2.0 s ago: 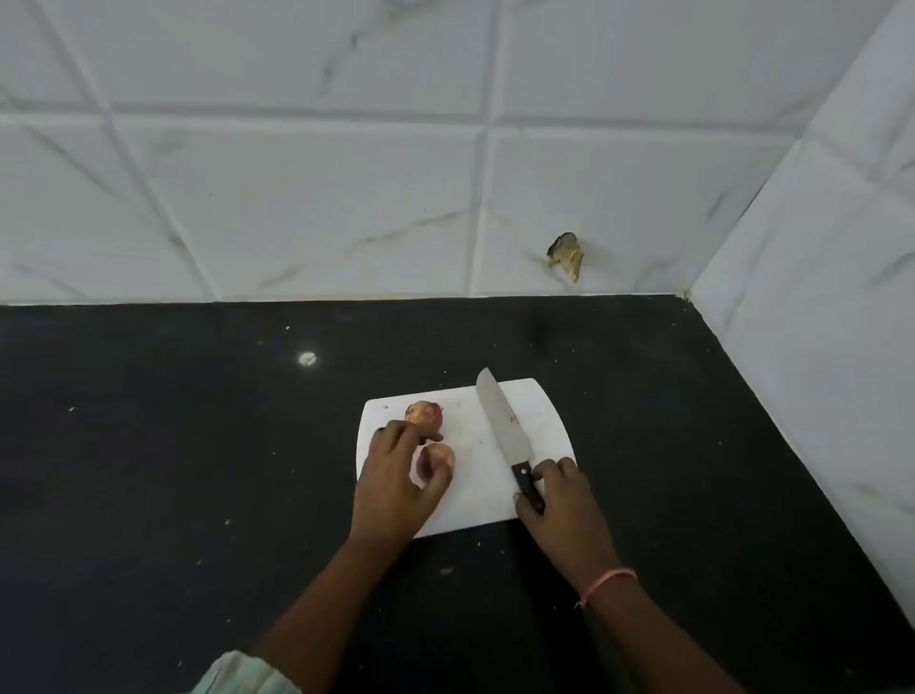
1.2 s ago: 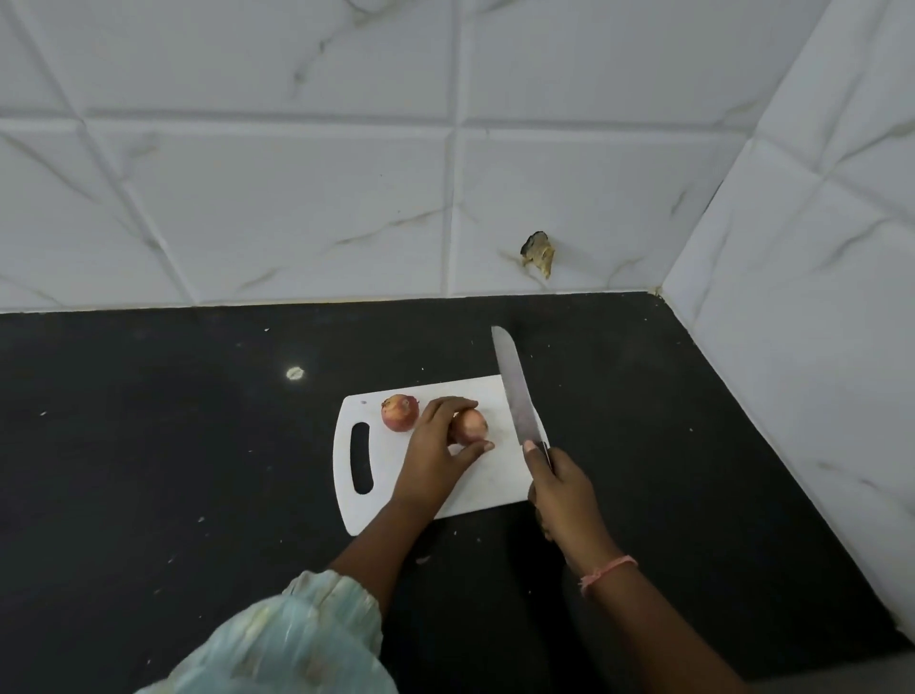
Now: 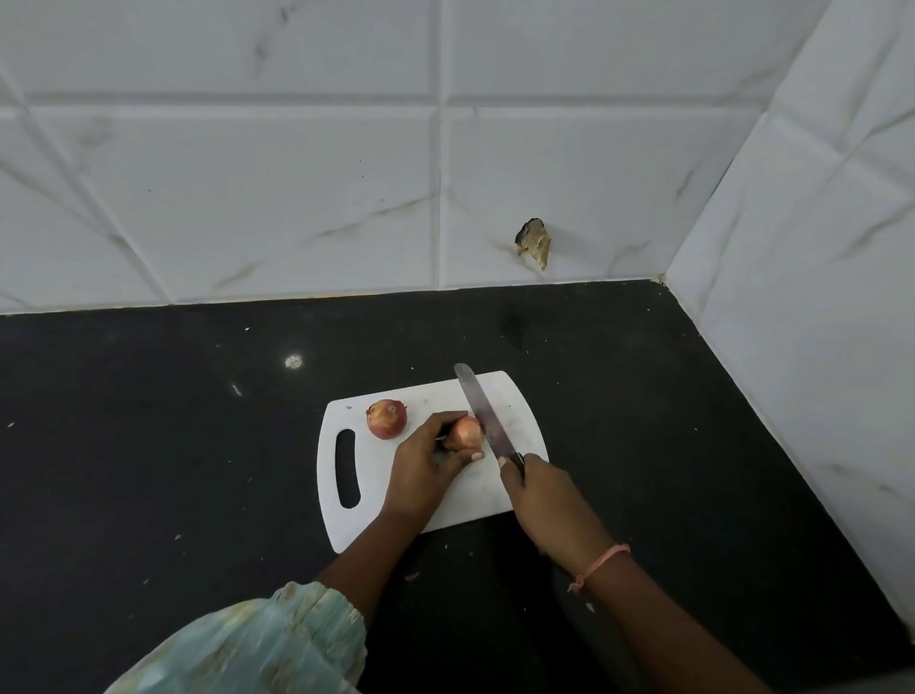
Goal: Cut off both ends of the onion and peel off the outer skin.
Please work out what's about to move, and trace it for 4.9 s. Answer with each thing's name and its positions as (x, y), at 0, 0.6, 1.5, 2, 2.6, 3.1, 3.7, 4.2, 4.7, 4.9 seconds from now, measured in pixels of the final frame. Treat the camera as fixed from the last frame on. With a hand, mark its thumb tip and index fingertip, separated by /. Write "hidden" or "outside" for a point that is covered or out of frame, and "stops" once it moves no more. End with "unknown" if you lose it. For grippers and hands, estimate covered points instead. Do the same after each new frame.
small red onion: (465, 434) (466, 435) (461, 433) (457, 435) (463, 433) (471, 430) (462, 427) (494, 420) (523, 407) (532, 395)
kitchen knife with black handle: (499, 441) (491, 438) (493, 457) (541, 434) (505, 438) stops
left hand: (479, 452)/(467, 417) (483, 451)/(466, 417) (482, 449)/(456, 421) (473, 441)/(461, 412) (474, 441)/(461, 421) (460, 433)/(464, 405) (463, 409)/(476, 412) (490, 381)/(515, 404) (537, 363)/(530, 410) (525, 358)/(537, 420)
right hand: (504, 453)/(510, 486) (493, 452)/(502, 469) (499, 473)/(512, 493) (545, 454)/(557, 465) (469, 464)/(484, 421) (473, 434)/(469, 412) (493, 410)/(484, 418) (557, 394)/(541, 386) (529, 394)/(521, 380) (519, 408)/(524, 371)

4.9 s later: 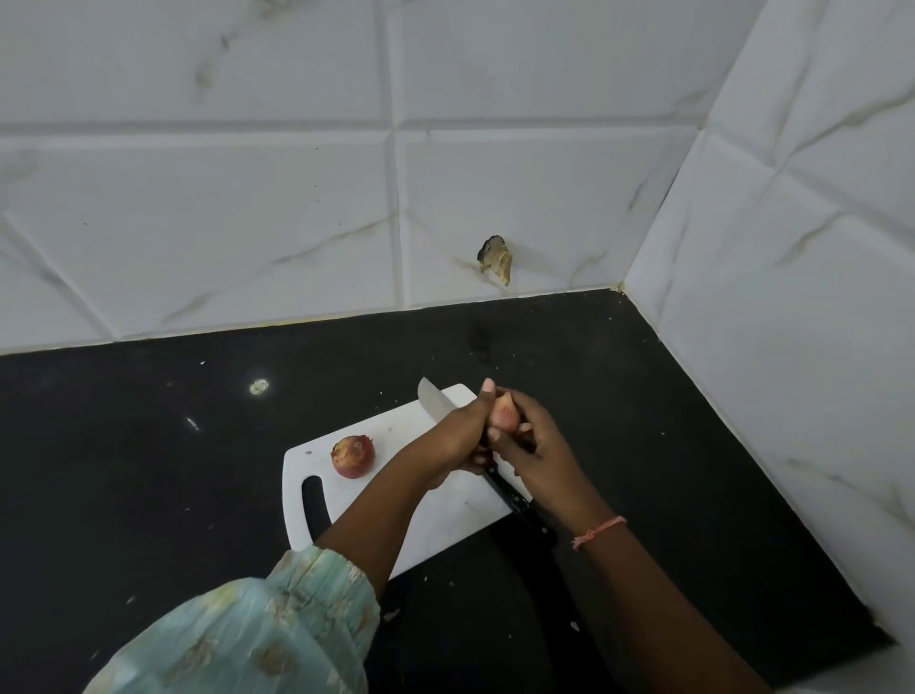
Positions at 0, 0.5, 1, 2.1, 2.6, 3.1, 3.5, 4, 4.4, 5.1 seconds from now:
small red onion: (503, 415) (547, 407) (455, 434) (404, 469) (401, 468) (362, 457) (354, 456) (360, 457) (421, 471) (431, 462)
kitchen knife with black handle: (480, 461) (480, 461) (480, 461) (543, 442) (474, 500) (418, 529) (529, 489) (436, 486) (522, 464) (461, 473)
left hand: (494, 378)/(510, 439) (520, 406)/(515, 409) (458, 415)/(458, 417) (414, 460)/(411, 448) (406, 457)/(406, 445) (373, 459)/(357, 437) (364, 456)/(346, 437) (370, 460)/(356, 436) (445, 479)/(424, 448) (434, 474)/(434, 440)
right hand: (491, 429)/(494, 391) (536, 406)/(541, 391) (506, 437)/(502, 427) (549, 473)/(555, 482) (485, 519)/(496, 528) (424, 553)/(433, 563) (534, 511)/(544, 502) (446, 500)/(458, 501) (530, 487)/(540, 497) (469, 503)/(477, 507)

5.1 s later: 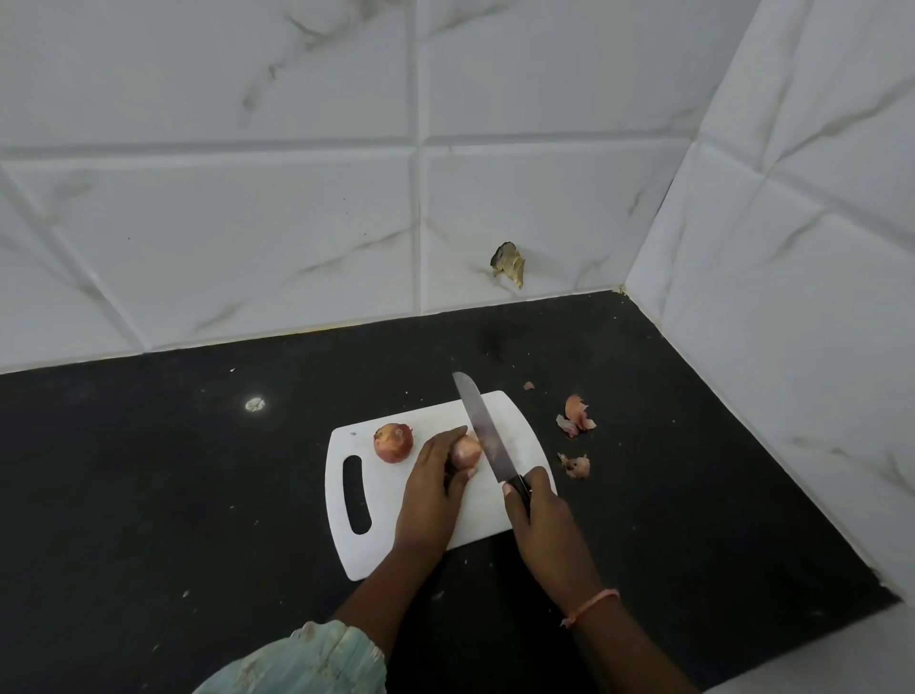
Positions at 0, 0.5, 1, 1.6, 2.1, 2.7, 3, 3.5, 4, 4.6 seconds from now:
kitchen knife with black handle: (499, 458) (500, 462) (495, 457) (492, 455) (480, 445) (494, 451) (501, 428) (488, 448) (479, 439) (479, 439)
left hand: (467, 464)/(466, 432) (470, 464)/(463, 431) (464, 459)/(460, 430) (465, 457)/(459, 430) (465, 457)/(459, 429) (465, 474)/(451, 435) (474, 481)/(454, 443) (477, 477)/(455, 442) (484, 480)/(466, 439) (486, 477)/(468, 445)
right hand: (505, 488)/(512, 491) (504, 487)/(513, 498) (498, 480)/(507, 489) (492, 473)/(502, 479) (485, 464)/(494, 463) (495, 463)/(506, 471) (490, 453)/(498, 459) (487, 469)/(489, 444) (479, 459)/(474, 451) (489, 451)/(486, 450)

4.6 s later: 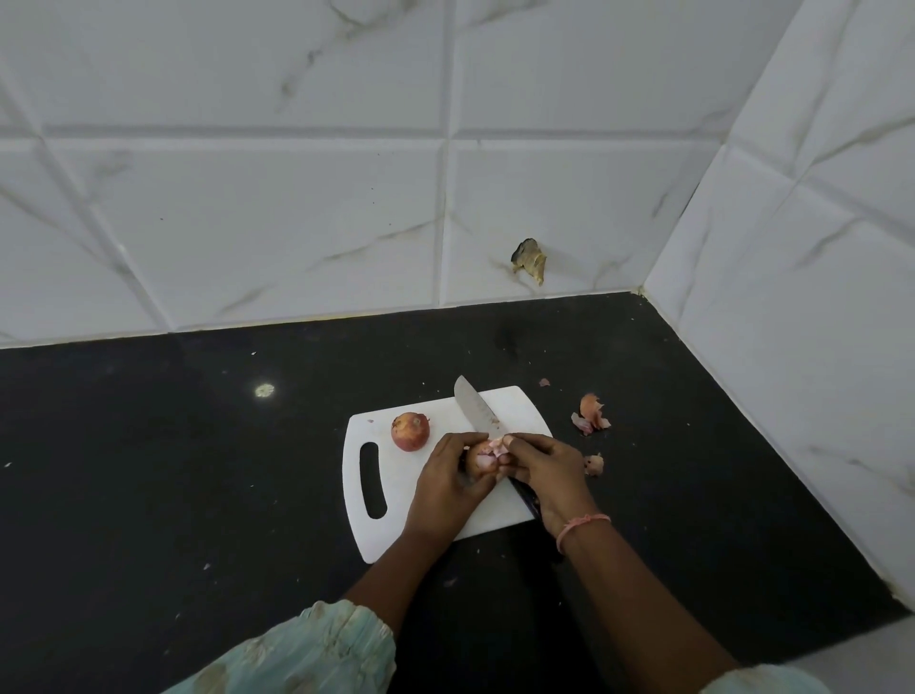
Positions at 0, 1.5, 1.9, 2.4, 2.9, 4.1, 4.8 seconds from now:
kitchen knife with black handle: (496, 432) (521, 445) (509, 453) (509, 452) (500, 444) (498, 457) (524, 440)
left hand: (501, 469)/(484, 437) (484, 463)/(470, 433) (481, 459)/(475, 423) (485, 466)/(479, 428) (483, 464)/(483, 434) (485, 469)/(477, 435) (485, 468)/(464, 435)
right hand: (505, 444)/(502, 443) (529, 457)/(527, 457) (513, 468)/(519, 470) (508, 453)/(518, 460) (499, 458)/(505, 447) (505, 471)/(507, 445) (518, 463)/(519, 437)

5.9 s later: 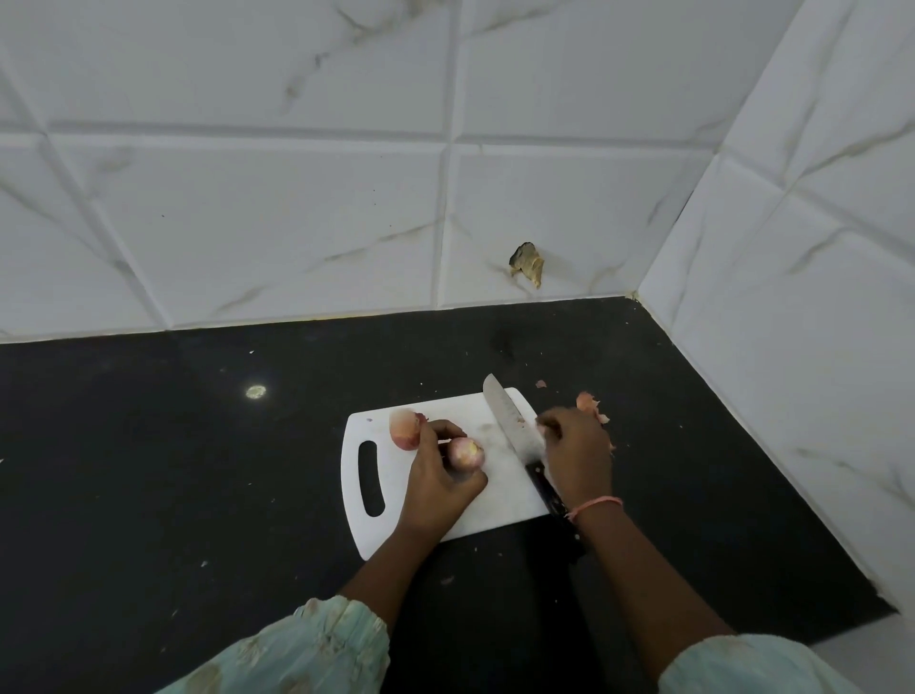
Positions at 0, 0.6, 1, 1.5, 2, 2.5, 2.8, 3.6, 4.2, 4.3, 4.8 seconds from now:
small red onion: (465, 454) (466, 451) (471, 442) (517, 432) (490, 450) (481, 459) (492, 460) (464, 450) stops
kitchen knife with black handle: (528, 449) (528, 449) (528, 449) (528, 449) (528, 449) (535, 440) (498, 432) stops
left hand: (482, 472)/(463, 434) (475, 447)/(475, 438) (478, 431)/(483, 431) (524, 436)/(522, 420) (503, 461)/(488, 435) (491, 479)/(473, 432) (498, 478)/(481, 427) (450, 440)/(470, 432) stops
right hand: (549, 431)/(538, 423) (475, 477)/(473, 443) (469, 464)/(474, 423) (544, 410)/(525, 414) (526, 486)/(538, 454) (524, 473)/(523, 455) (488, 469)/(489, 439) (476, 454)/(476, 441) (474, 460)/(482, 462) (474, 457)/(481, 457) (480, 456)/(478, 448)

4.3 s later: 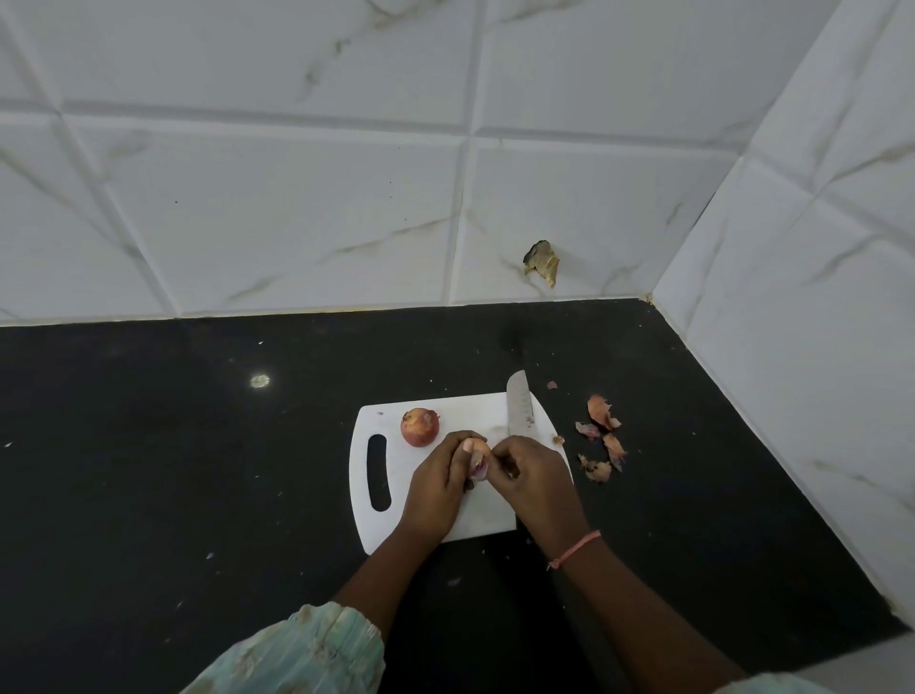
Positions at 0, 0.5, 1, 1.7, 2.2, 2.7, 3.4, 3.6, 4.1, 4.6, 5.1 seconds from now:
left hand: (465, 441)/(481, 440) (466, 441)/(481, 437) (469, 443)/(482, 443) (465, 439)/(481, 429) (461, 436)/(476, 427) (467, 437)/(474, 428) (449, 432)/(472, 465) (452, 433)/(474, 450) (467, 438)/(473, 430) (481, 448)/(477, 433) (480, 450)/(485, 424)
right hand: (484, 458)/(491, 458) (491, 457)/(488, 449) (487, 456)/(492, 459) (491, 445)/(489, 447) (477, 445)/(480, 432) (487, 443)/(488, 440) (509, 427)/(504, 428) (519, 434)/(524, 436) (493, 442)/(494, 423) (495, 440)/(494, 434) (500, 430)/(499, 428)

